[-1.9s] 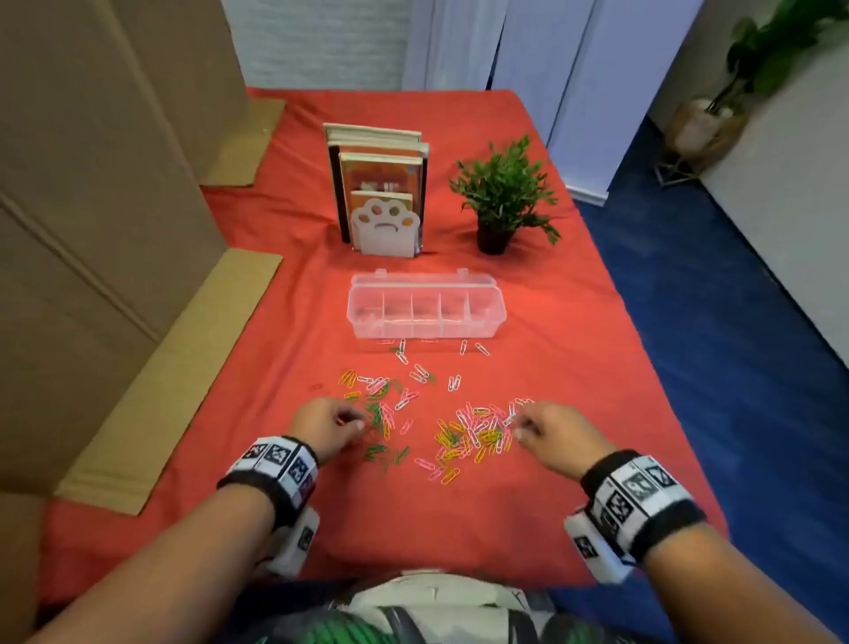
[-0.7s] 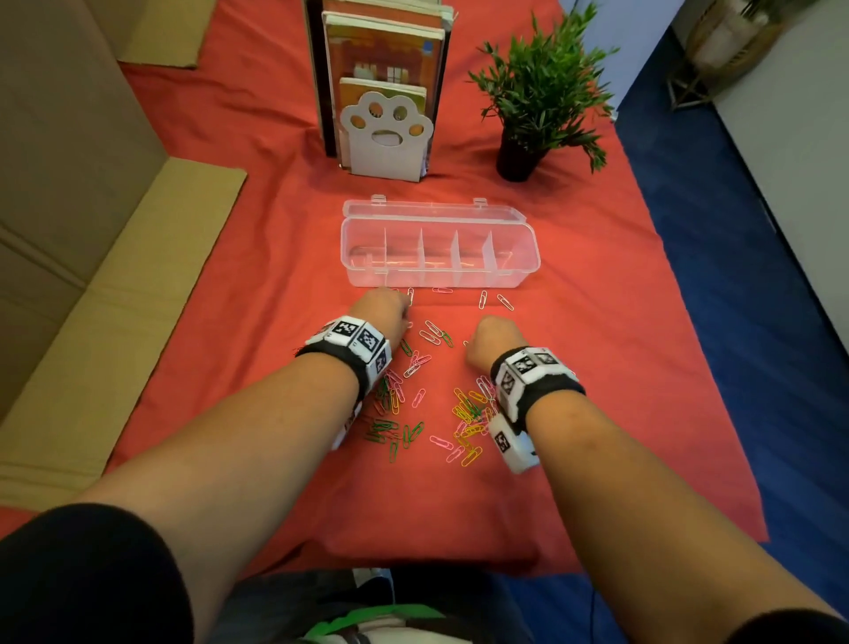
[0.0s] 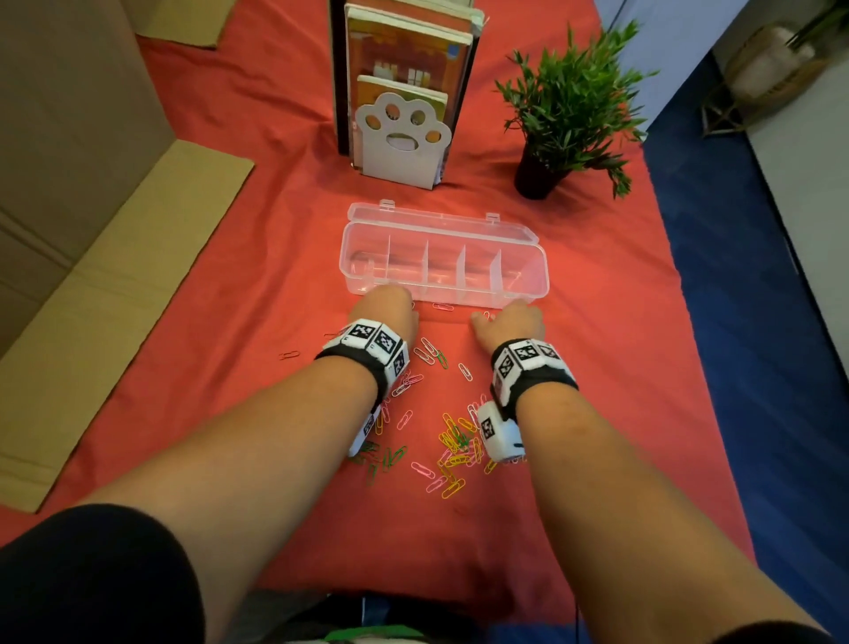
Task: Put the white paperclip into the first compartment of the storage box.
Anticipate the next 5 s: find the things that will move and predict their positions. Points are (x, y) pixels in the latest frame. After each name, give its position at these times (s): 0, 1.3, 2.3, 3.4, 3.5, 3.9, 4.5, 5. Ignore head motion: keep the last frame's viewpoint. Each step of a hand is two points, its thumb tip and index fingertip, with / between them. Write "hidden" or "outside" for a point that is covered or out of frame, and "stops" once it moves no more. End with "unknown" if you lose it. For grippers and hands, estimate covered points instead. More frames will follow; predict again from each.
left hand: (411, 309)/(401, 313) (427, 353)/(414, 351) (400, 387)/(393, 384) (476, 423)/(478, 411) (477, 426)/(483, 416) (444, 410)/(452, 403) (442, 409)/(438, 406) (426, 356)/(429, 375)
right hand: (478, 313)/(513, 311) (474, 367)/(471, 360) (461, 350)/(455, 347) (520, 418)/(505, 423) (520, 406)/(509, 408) (513, 414)/(504, 414) (558, 392)/(542, 386) (557, 405)/(569, 392)

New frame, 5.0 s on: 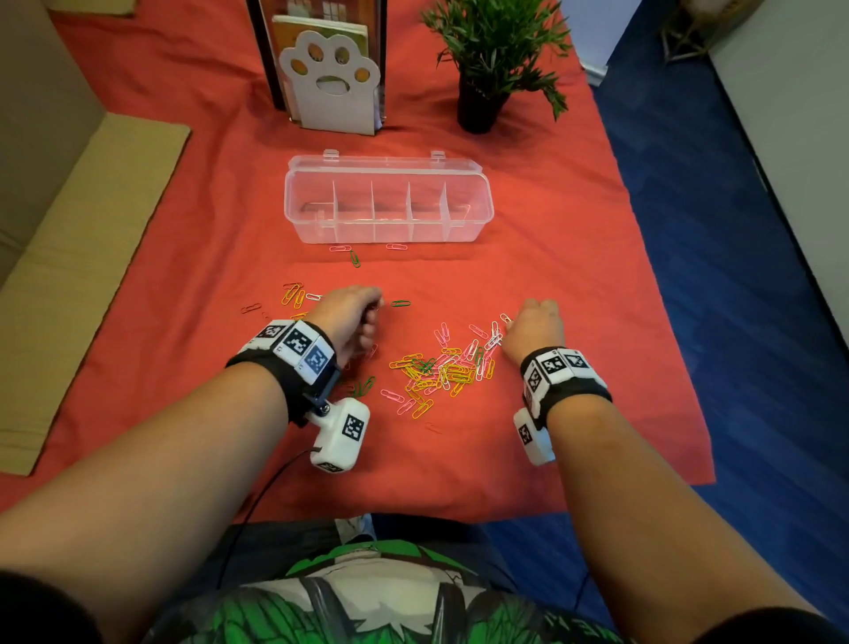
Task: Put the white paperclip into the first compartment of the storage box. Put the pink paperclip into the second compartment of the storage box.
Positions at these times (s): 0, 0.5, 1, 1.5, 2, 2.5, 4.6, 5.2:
bunch of white paperclips: hidden hidden (295, 292) (288, 293) (281, 294) (274, 295) (299, 202) hidden
bunch of white paperclips: (507, 323) (502, 318) (461, 319) hidden hidden hidden (341, 193) hidden
left hand: (378, 288)/(381, 303) (315, 299)/(318, 289) (307, 273)/(300, 281) (321, 291)/(317, 294) (310, 296)/(303, 304) (280, 277)/(285, 279) (261, 213)/(267, 201) (352, 326)/(362, 314)
right hand: (515, 325)/(527, 313) (503, 310)/(494, 308) (451, 299)/(445, 300) (362, 325)/(327, 311) (355, 307)/(340, 298) (362, 315)/(361, 304) (348, 194)/(326, 181) (449, 272)/(435, 270)

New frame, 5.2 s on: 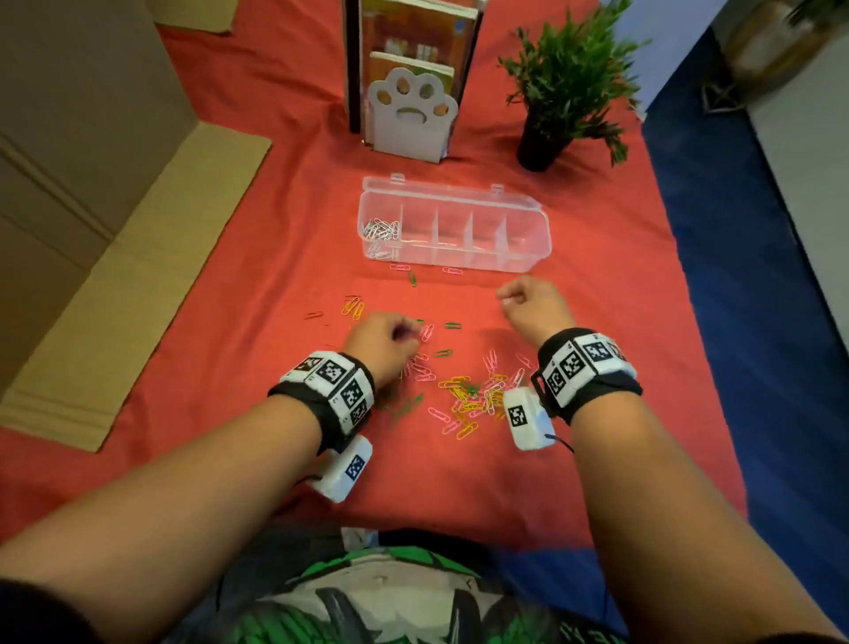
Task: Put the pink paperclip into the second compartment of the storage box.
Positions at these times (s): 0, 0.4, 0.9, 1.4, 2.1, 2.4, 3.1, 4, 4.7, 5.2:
left hand: (411, 344)/(421, 333) (505, 415)/(519, 399) (449, 381)/(454, 376) (445, 343)/(456, 338) (471, 367)/(483, 365) (479, 369)/(476, 364) (462, 331)/(475, 329) (501, 380)/(524, 376) (502, 377)/(504, 372) (502, 378)/(493, 369)
right hand: (509, 302)/(494, 299) (575, 384)/(567, 380) (534, 371)/(531, 369) (570, 372)/(562, 361) (535, 374)/(543, 359) (540, 371)/(546, 363) (547, 349)/(541, 341) (549, 357)/(550, 347) (547, 399)/(541, 397) (548, 387)/(552, 372)

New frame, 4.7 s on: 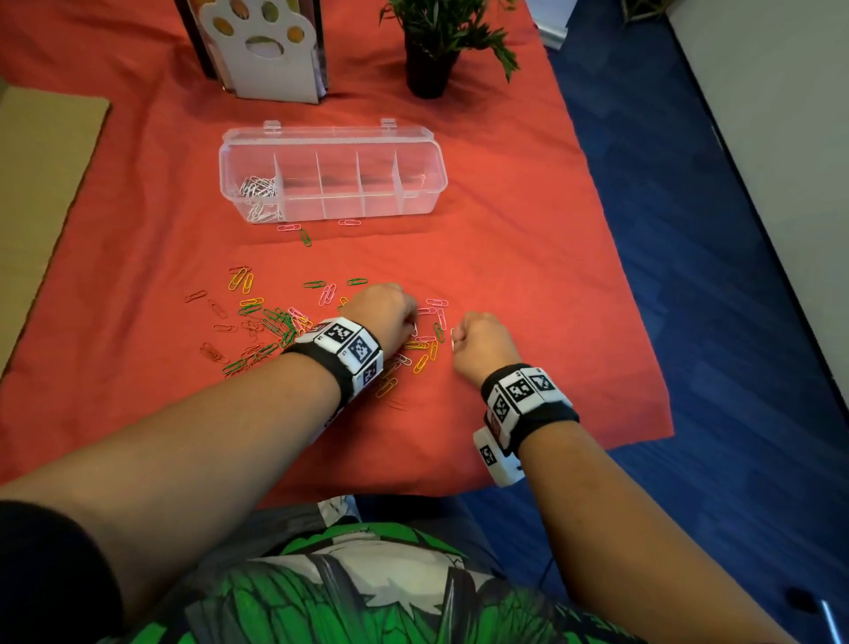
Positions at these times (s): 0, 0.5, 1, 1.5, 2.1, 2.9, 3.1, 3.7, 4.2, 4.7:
bunch of white paperclips: hidden hidden hidden (354, 312) hidden hidden hidden hidden (256, 222) hidden
bunch of white paperclips: hidden hidden hidden hidden (438, 348) hidden hidden (444, 314) (368, 236) (300, 167)
left hand: (412, 324)/(416, 319) (413, 325)/(405, 318) (394, 329)/(388, 323) (349, 292)/(369, 292) (364, 364)/(364, 345) (341, 324)/(346, 323) (377, 335)/(380, 323) (383, 305)/(380, 306) (252, 203)/(270, 200) (204, 153)/(201, 144)
right hand: (462, 338)/(458, 337) (463, 326)/(467, 310) (464, 315)/(464, 314) (464, 321)/(459, 312) (425, 328)/(420, 328) (403, 326)/(400, 326) (411, 305)/(408, 319) (440, 300)/(421, 288) (380, 261)/(347, 225) (304, 179)/(281, 162)

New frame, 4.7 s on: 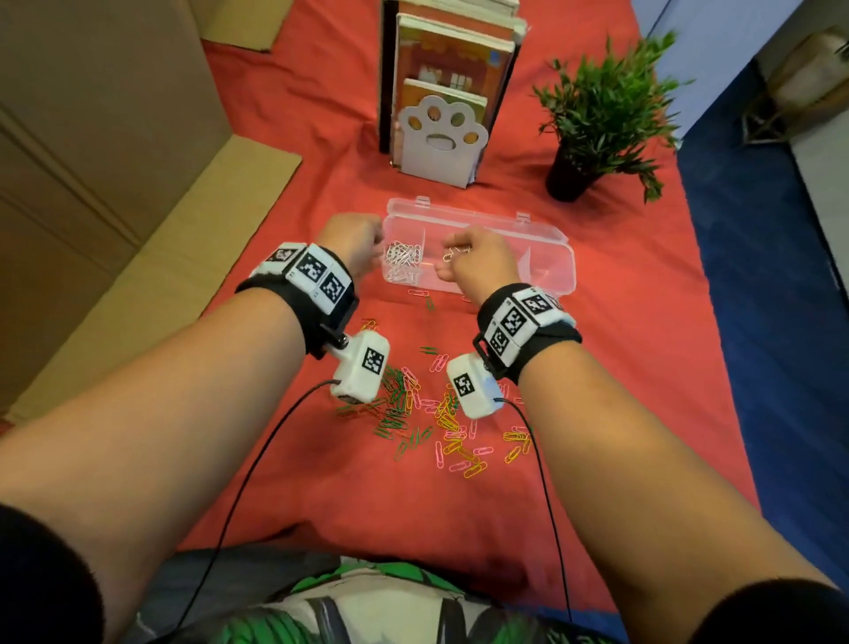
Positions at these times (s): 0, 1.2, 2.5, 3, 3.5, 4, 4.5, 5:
bunch of pink paperclips: hidden hidden hidden (463, 371) (472, 381) (481, 393) hidden hidden
left hand: (382, 229)/(386, 224) (402, 338)/(402, 330) (373, 359)/(381, 363) (400, 369)/(390, 367) (405, 383)/(415, 363) (411, 365)/(413, 361) (385, 359)/(400, 355) (398, 370)/(409, 353)
right hand: (454, 265)/(439, 246) (470, 342)/(470, 332) (448, 363)/(442, 349) (449, 355)/(448, 353) (439, 367)/(441, 353) (473, 370)/(469, 378) (467, 395)/(450, 392) (470, 402)/(457, 378)

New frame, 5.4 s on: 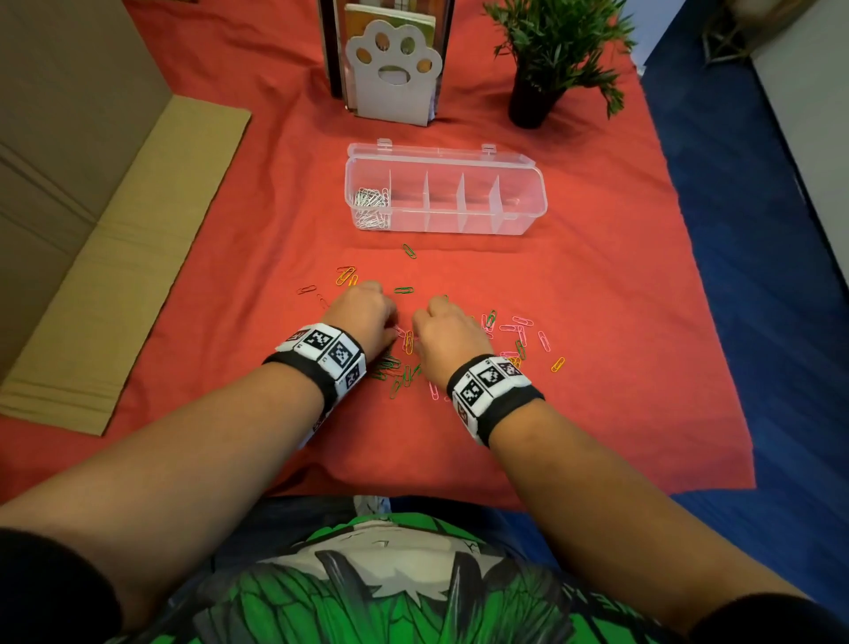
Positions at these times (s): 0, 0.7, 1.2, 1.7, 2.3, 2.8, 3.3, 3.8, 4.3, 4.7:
bunch of pink paperclips: hidden (498, 322) hidden hidden (509, 339) (499, 349) (488, 359) hidden hidden hidden
left hand: (399, 329)/(394, 317) (386, 296)/(401, 296) (401, 327)/(396, 322) (394, 302)/(399, 308) (408, 302)/(397, 295) (410, 301)/(404, 318) (414, 294)/(398, 313) (403, 349)/(396, 340) (401, 347)/(389, 350) (388, 314)/(381, 326)
right hand: (422, 338)/(422, 325) (501, 303)/(496, 306) (476, 343)/(479, 352) (477, 348)/(471, 336) (505, 321)/(497, 321) (485, 381)/(478, 360) (479, 352)/(481, 356) (447, 361)/(441, 351) (480, 331)/(475, 331) (467, 366)/(461, 364)

